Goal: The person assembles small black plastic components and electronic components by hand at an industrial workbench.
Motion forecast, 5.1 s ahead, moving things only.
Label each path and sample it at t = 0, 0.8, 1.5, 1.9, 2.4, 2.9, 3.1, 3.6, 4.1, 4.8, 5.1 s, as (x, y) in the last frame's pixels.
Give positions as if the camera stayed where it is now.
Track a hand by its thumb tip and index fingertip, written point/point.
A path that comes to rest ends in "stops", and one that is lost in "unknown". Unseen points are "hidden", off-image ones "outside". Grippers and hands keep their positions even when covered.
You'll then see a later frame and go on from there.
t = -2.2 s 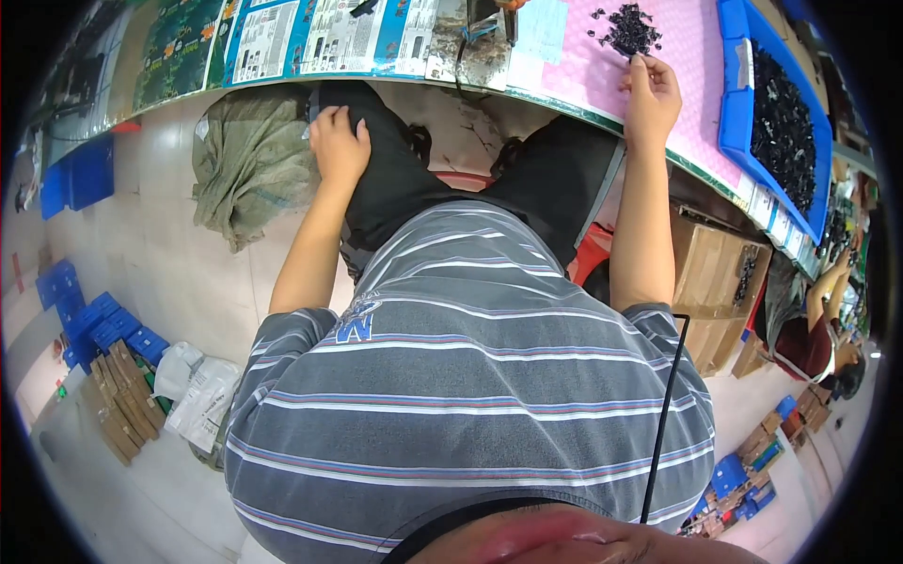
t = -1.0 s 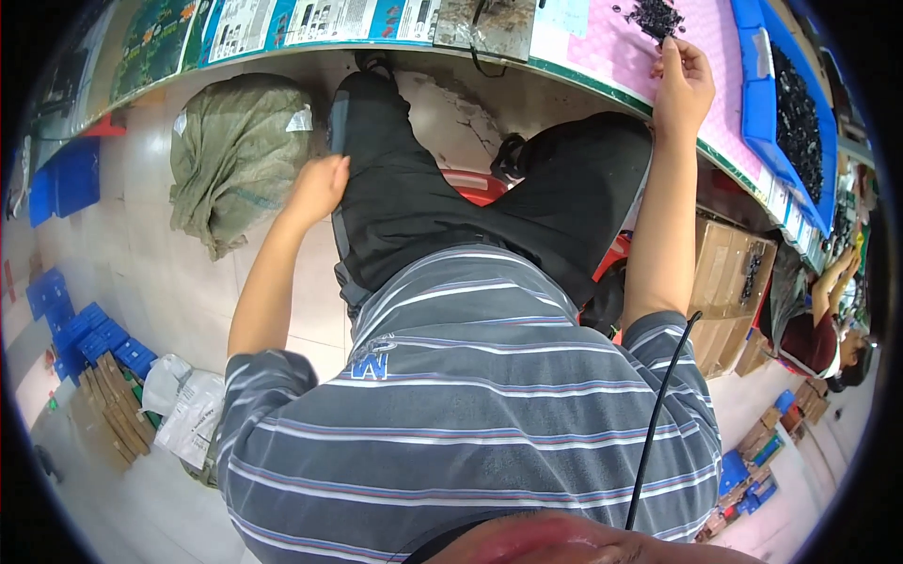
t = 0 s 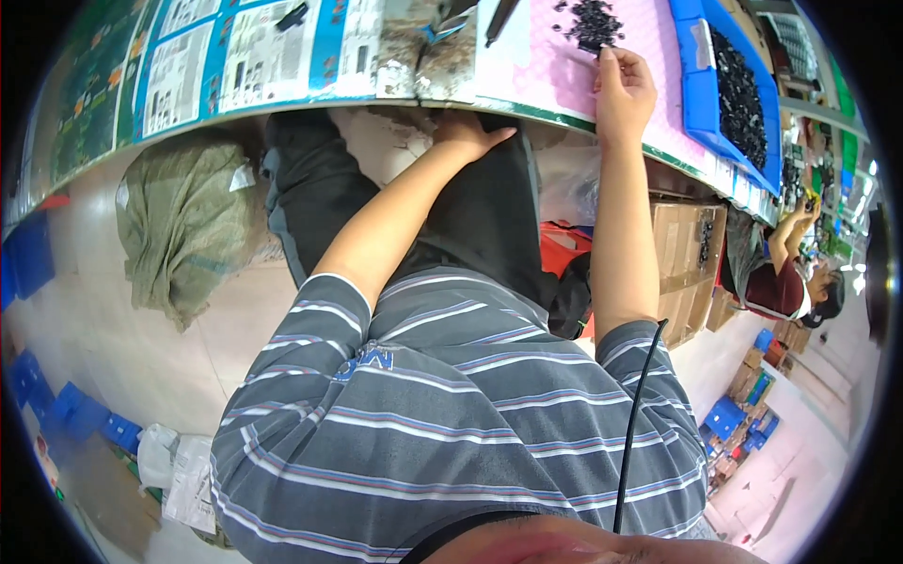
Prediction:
black oblong plastic housing: (590, 47) (603, 49) (611, 47) (619, 44) (628, 49) (625, 45) (614, 50) (599, 37) (608, 54) (506, 90) (497, 81)
left hand: (515, 129)/(469, 90) (536, 151)/(519, 131) (501, 138)/(485, 140) (364, 69)/(360, 43) (367, 75)/(359, 51) (424, 93)/(400, 74) (447, 64)/(427, 43) (481, 135)/(449, 127) (488, 155)/(482, 121) (502, 110)/(496, 77) (503, 95)/(498, 72)
right hand: (604, 50)/(605, 51) (616, 52)/(614, 53) (626, 49)/(622, 50) (633, 46)/(628, 47) (641, 47)/(635, 48) (637, 49)/(632, 49) (629, 54)/(625, 53) (617, 49)/(615, 50) (623, 61)/(624, 58) (531, 89)/(525, 83) (518, 84)/(513, 83)

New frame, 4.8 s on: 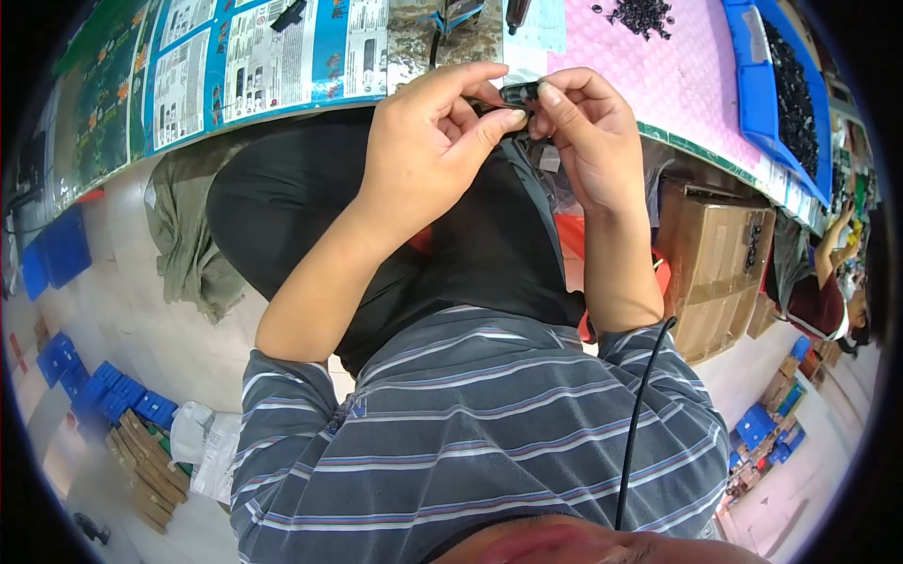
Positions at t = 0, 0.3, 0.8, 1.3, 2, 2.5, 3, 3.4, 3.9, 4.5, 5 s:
black oblong plastic housing: (519, 93) (506, 84) (497, 69) (494, 45) (493, 39) (495, 32) (494, 32) (497, 32) (506, 33) (497, 35) (488, 55)
left hand: (514, 118)/(506, 78) (513, 103)/(506, 73) (492, 84)/(486, 63) (488, 62)/(480, 42) (491, 56)/(480, 38) (487, 42)/(473, 32) unknown
right hand: (549, 91)/(543, 83) (532, 87)/(527, 84) (539, 64)/(518, 62) (531, 42)/(518, 39) (531, 36)/(516, 36) (539, 22)/(527, 29) (565, 28)/(544, 27) unknown

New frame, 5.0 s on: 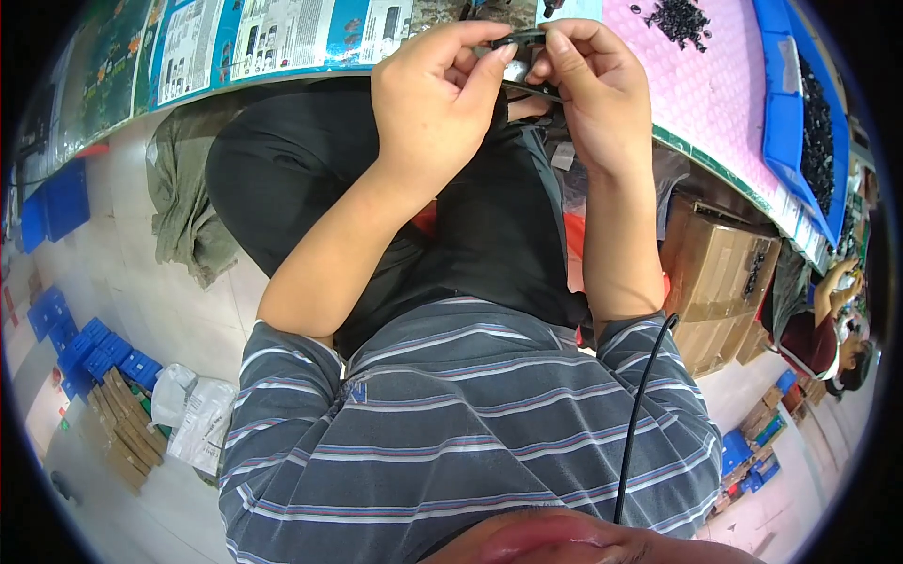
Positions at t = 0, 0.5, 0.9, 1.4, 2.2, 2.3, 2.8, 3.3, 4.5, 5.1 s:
black oblong plastic housing: (519, 38) (521, 42) (537, 49) (523, 41) (534, 23) (517, 19) (536, 23) hidden hidden (563, 84)
left hand: (510, 54)/(503, 37) (505, 56)/(502, 35) (508, 59)/(514, 34) (510, 59)/(508, 30) (529, 31)/(516, 21) (513, 17)/(508, 4) (538, 5)/outside (524, 16)/(510, 7) (526, 15)/(515, 6) (539, 94)/(531, 65)
right hand: (552, 37)/(539, 30) (560, 51)/(552, 32) (596, 92)/(595, 69) (559, 35)/(551, 39) (613, 50)/(598, 48) (559, 12)/(549, 16) (576, 9)/(564, 11) (581, 8)/(566, 10) (571, 5)/(557, 9) (609, 80)/(594, 70)

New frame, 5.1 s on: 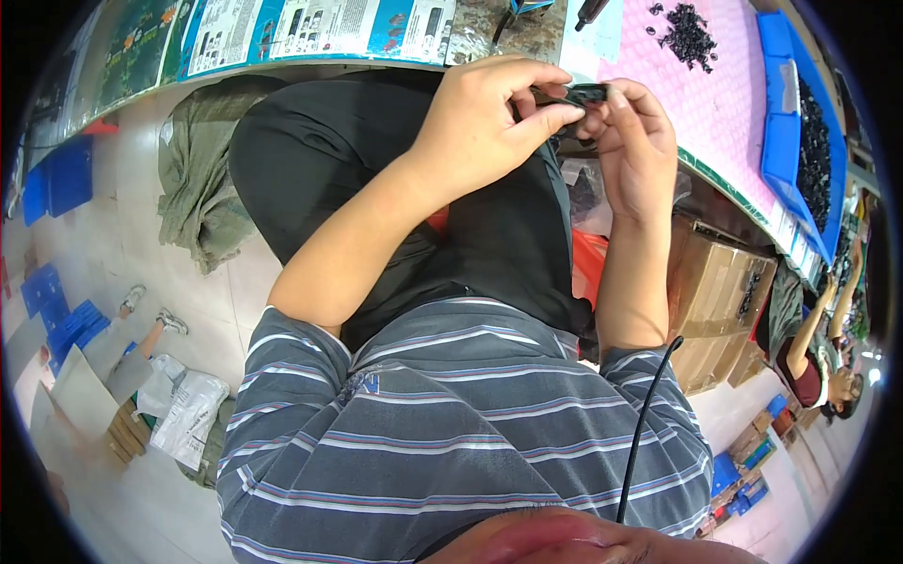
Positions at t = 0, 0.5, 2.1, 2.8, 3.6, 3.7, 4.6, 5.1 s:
black oblong plastic housing: hidden outside (446, 51) (496, 101) (517, 112) (518, 113) (510, 97) (518, 104)
tiny black plastic clip: hidden hidden hidden hidden (549, 124) (553, 121) (532, 115) (538, 111)
left hand: (561, 101)/(555, 74) outside (477, 31)/(492, 14) (505, 141)/(520, 83) (517, 132)/(528, 107) (517, 134)/(531, 109) (505, 102)/(516, 77) (526, 117)/(536, 97)
right hand: (624, 93)/(610, 84) (725, 81)/(721, 78) (654, 108)/(654, 101) (549, 130)/(541, 118) (545, 135)/(545, 115) (548, 134)/(548, 115) (531, 128)/(539, 117) (531, 122)/(547, 114)

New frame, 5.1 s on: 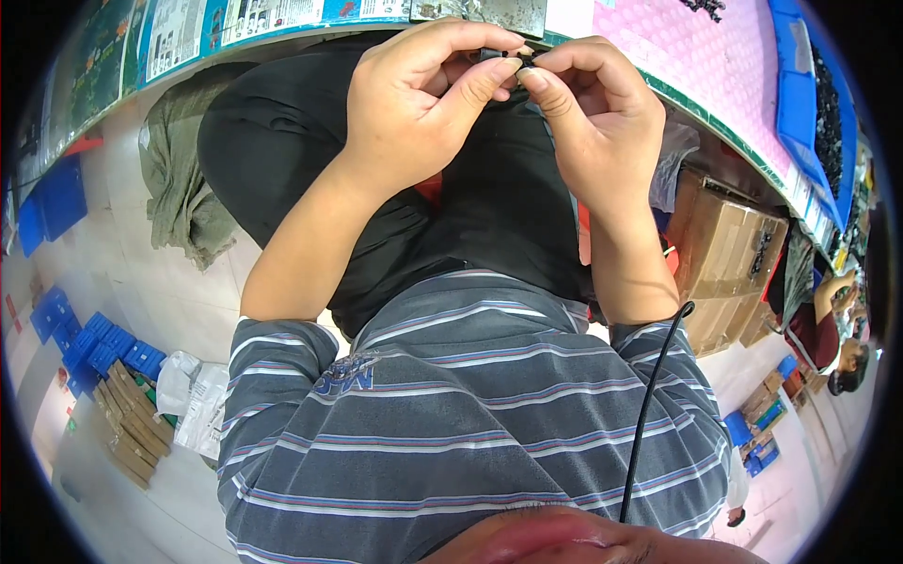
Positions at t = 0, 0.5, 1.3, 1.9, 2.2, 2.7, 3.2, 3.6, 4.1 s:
black oblong plastic housing: (502, 56) (522, 48) (524, 4) outside outside outside hidden hidden hidden
left hand: (512, 70)/(523, 47) (513, 71)/(528, 59) (517, 18)/outside outside outside outside outside outside outside
right hand: (519, 76)/(537, 66) (554, 51)/(539, 39) (567, 11)/(553, 10) outside (637, 11)/(618, 4) outside outside outside outside

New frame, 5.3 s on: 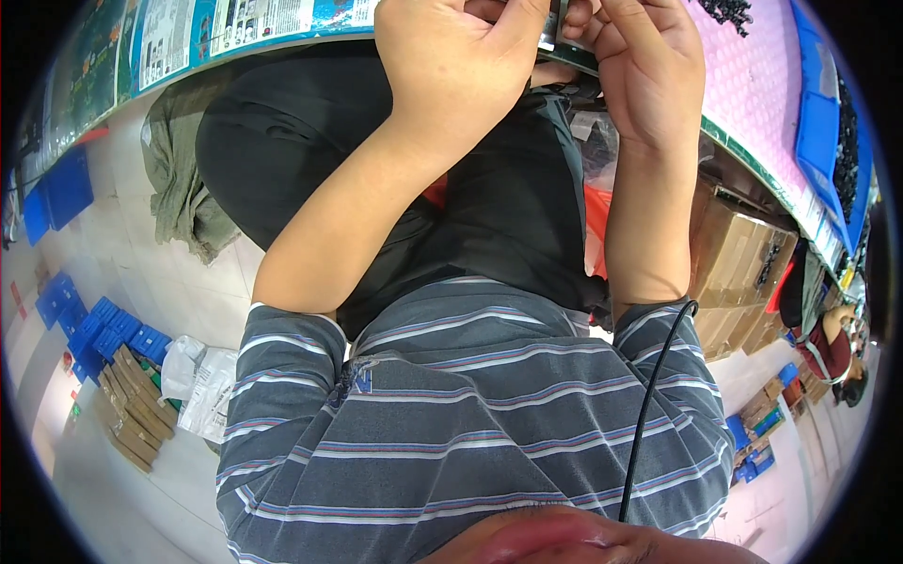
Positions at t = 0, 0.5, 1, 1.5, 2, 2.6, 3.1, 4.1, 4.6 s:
black oblong plastic housing: hidden hidden (572, 22) (619, 62) hidden hidden hidden hidden hidden
black oblong plastic housing: hidden hidden hidden hidden hidden hidden outside (511, 46) (523, 53)
left hand: outside outside (568, 49)/(568, 25) (582, 76)/(582, 48) outside outside outside (516, 53)/(509, 36) (527, 61)/(530, 45)
right hand: outside outside (611, 40)/(607, 26) (653, 72)/(637, 59) (707, 20)/(714, 19) (721, 33)/(723, 35) (738, 43)/(737, 42) (556, 78)/(560, 57) (547, 81)/(561, 72)

